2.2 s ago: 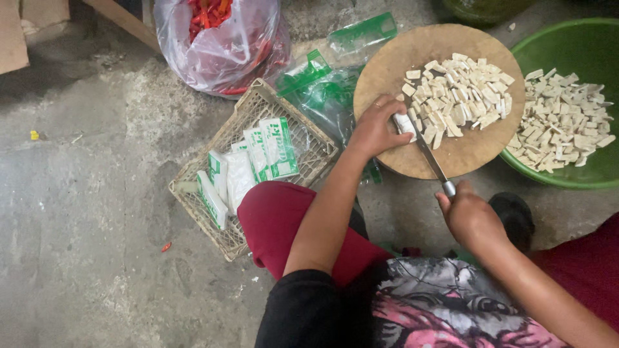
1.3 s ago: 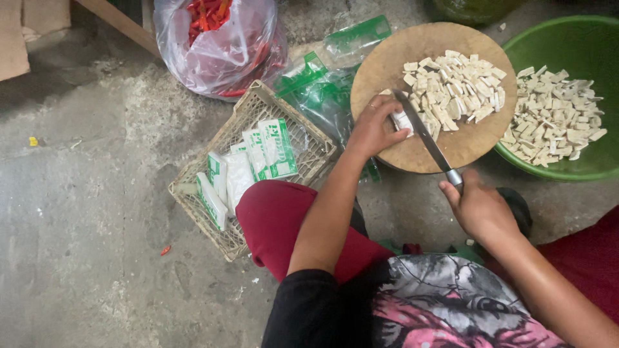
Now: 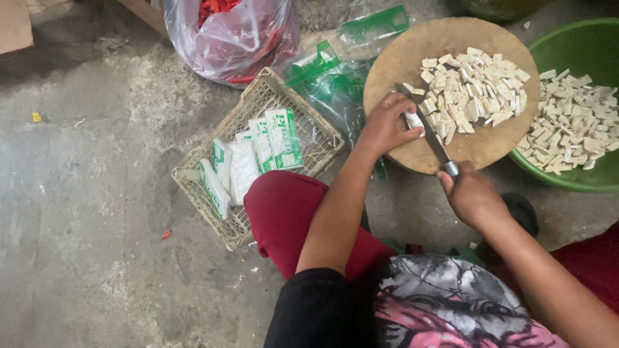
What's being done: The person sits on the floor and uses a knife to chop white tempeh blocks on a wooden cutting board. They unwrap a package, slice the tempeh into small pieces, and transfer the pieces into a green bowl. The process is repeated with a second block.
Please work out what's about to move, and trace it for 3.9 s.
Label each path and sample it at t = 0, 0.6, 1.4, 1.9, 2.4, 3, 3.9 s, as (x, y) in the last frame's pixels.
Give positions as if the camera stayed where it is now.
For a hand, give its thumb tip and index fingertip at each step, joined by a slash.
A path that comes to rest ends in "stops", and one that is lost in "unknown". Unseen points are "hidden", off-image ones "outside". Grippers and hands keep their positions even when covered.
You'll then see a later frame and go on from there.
kitchen knife with wooden handle: (439, 152) (449, 157) (450, 165) (439, 158) (449, 173) (569, 157) (514, 60)
small end piece of tempeh: (413, 122) (410, 120) (413, 123) (411, 124) (412, 122) (413, 108) hidden
pile of chopped tempeh pieces: (473, 90) (473, 90) (473, 90) (473, 90) (473, 90) (473, 90) (488, 81)
left hand: (420, 132)/(411, 110) (418, 131)/(410, 111) (416, 133)/(409, 113) (415, 134)/(408, 117) (416, 132)/(408, 117) (418, 118)/(408, 93) (470, 134)/(450, 58)
right hand: (442, 174)/(461, 174) (450, 180)/(473, 182) (449, 191)/(473, 193) (440, 181)/(462, 185) (452, 199)/(476, 201) (569, 194)/(583, 195) (527, 60)/(537, 53)

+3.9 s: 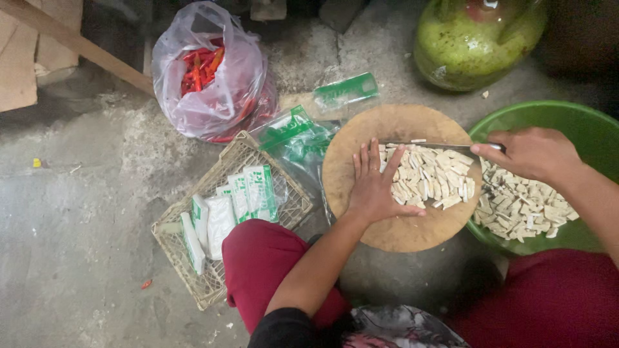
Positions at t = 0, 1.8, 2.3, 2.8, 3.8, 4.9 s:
kitchen knife with wooden handle: (464, 146) hidden hidden hidden hidden (535, 221)
stack of white tempeh slabs: (260, 193) (254, 198) (261, 188) (269, 182) (243, 171) (404, 235)
green-printed clear plastic wrapper: (260, 193) (254, 198) (261, 188) (269, 182) (243, 171) (404, 235)
left hand: (421, 216)/(400, 145) (280, 199)/(255, 195) (256, 210)/(244, 214) (271, 182)/(275, 191) (225, 205)/(249, 178) (384, 257)/(385, 214)

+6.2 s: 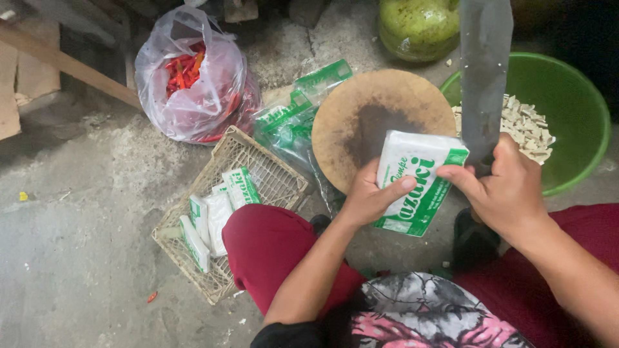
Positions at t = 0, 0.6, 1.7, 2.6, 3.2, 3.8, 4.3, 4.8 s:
kitchen knife with wooden handle: (482, 116) (439, 120) (405, 183) (443, 153) (439, 152) (414, 174) (408, 177) (392, 209)
stack of white tempeh slabs: (418, 181) (408, 178) (381, 176) (424, 122) (429, 127) (417, 116) (427, 127) (374, 153)
green-printed clear plastic wrapper: (418, 181) (409, 177) (382, 176) (425, 122) (430, 126) (418, 116) (428, 127) (374, 153)
left hand: (410, 182)/(412, 164) (404, 170)/(403, 157) (385, 159)/(388, 156) (359, 160)/(389, 133) (403, 149)/(405, 135) (393, 137)/(394, 124) (395, 134)/(408, 122) (354, 127)/(392, 123)
right hand: (440, 171)/(475, 154) (429, 178)/(450, 168) (407, 205)/(431, 203) (444, 134)/(432, 156) (432, 152)/(434, 170) (409, 185)/(418, 201) (412, 181)/(416, 200) (404, 200)/(399, 223)

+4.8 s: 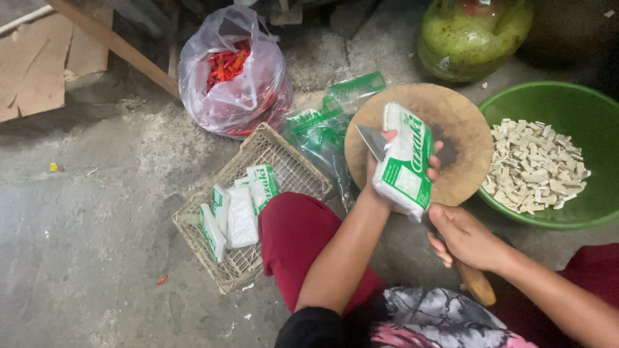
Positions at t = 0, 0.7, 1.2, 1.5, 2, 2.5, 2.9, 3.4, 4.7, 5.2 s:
kitchen knife with wooden handle: (424, 213) (440, 192) hidden hidden hidden (442, 162) (442, 162) (442, 162) (445, 187) (456, 170)
stack of white tempeh slabs: (405, 159) (316, 127) (388, 136) (421, 157) (420, 154) (403, 171) (433, 193) (389, 164) (391, 162) (405, 142)
green-printed clear plastic wrapper: (405, 159) (319, 126) (400, 135) (436, 162) (393, 219) (459, 169) (566, 94) (461, 167) (334, 80) (334, 80)
left hand: (388, 132)/(426, 132) (287, 126)/(320, 97) (364, 140)/(384, 123) (386, 139)/(426, 134) (380, 137)/(416, 134) (386, 153)/(424, 144) (425, 172)/(419, 144) (446, 200)/(429, 127) (386, 159)/(373, 168) (400, 154)/(385, 142)
right hand: (432, 207)/(424, 231) (452, 206)/(462, 213) (453, 154)/(448, 148) (455, 143)/(462, 136) (405, 243)/(398, 233) (478, 176)/(472, 162) (555, 113)/(552, 113) (467, 166)/(469, 163) (449, 217)/(459, 198) (457, 196)/(467, 172)

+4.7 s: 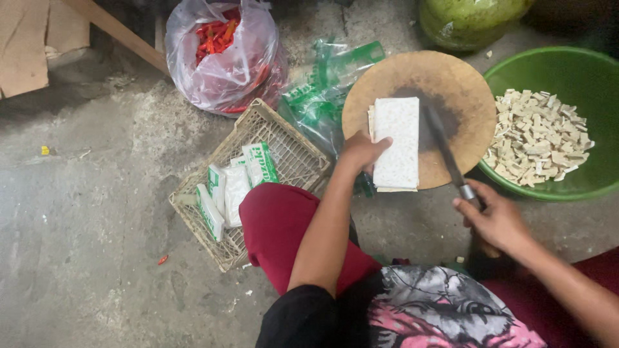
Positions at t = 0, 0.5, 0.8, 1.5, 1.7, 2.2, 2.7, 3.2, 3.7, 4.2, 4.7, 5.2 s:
kitchen knife with wooden handle: (456, 174) (469, 154) (459, 160) (453, 161) (453, 160) (454, 161) (453, 161) (463, 152) (455, 137) (439, 123) (438, 117) (440, 129)
stack of white tempeh slabs: (396, 143) (411, 121) (410, 119) (410, 120) (412, 118) stops
left hand: (390, 141)/(376, 150) (405, 135)/(389, 121) (406, 147)/(389, 128) (406, 148)/(393, 128) (406, 148)/(392, 127) (407, 150)/(387, 120) (407, 149)/(387, 122) (416, 143)/(391, 116) (416, 150)/(404, 83) (415, 145)/(405, 83) (415, 143)/(405, 83) (416, 140)/(408, 72)
right hand: (457, 203)/(468, 182) (466, 180)/(478, 154) (457, 185)/(468, 164) (450, 188)/(463, 164) (451, 188)/(463, 164) (452, 190)/(463, 164) (452, 189)/(463, 164) (461, 172)/(472, 151) (455, 164)/(468, 146) (439, 151)/(455, 134) (442, 145)/(460, 142) (451, 161)/(467, 165)

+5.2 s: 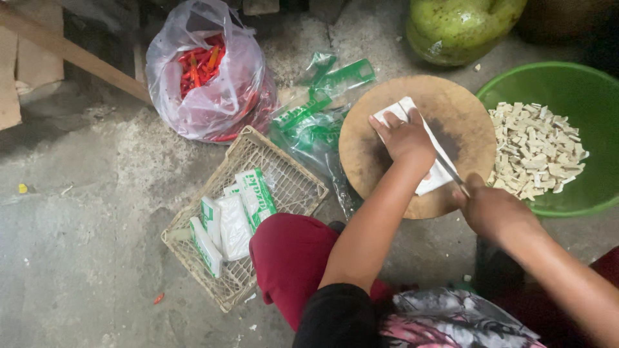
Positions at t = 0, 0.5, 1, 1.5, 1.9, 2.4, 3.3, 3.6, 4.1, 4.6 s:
kitchen knife with wooden handle: (453, 175) (525, 225) (434, 177) (435, 175) (513, 278) (567, 265) (520, 217) (491, 184) (481, 187) (468, 188)
stack of white tempeh slabs: (413, 145) (413, 145) (413, 145) (413, 145) (413, 145) (408, 149) (406, 167) (407, 165) (401, 168) (394, 165)
left hand: (422, 176)/(407, 107) (430, 188)/(389, 120) (427, 186)/(389, 120) (425, 185)/(405, 117) (426, 183)/(403, 117) (453, 140)/(388, 107) (400, 203)/(429, 131) (429, 202)/(438, 127) (448, 184)/(424, 127) (433, 179)/(433, 150)
right hand: (460, 197)/(477, 198) (531, 266)/(549, 261) (440, 196)/(455, 192) (442, 190)/(455, 187) (527, 310)/(542, 308) (569, 311)/(575, 306) (520, 262)/(535, 237) (492, 212)/(505, 198) (483, 205)/(495, 195) (469, 210)/(485, 204)

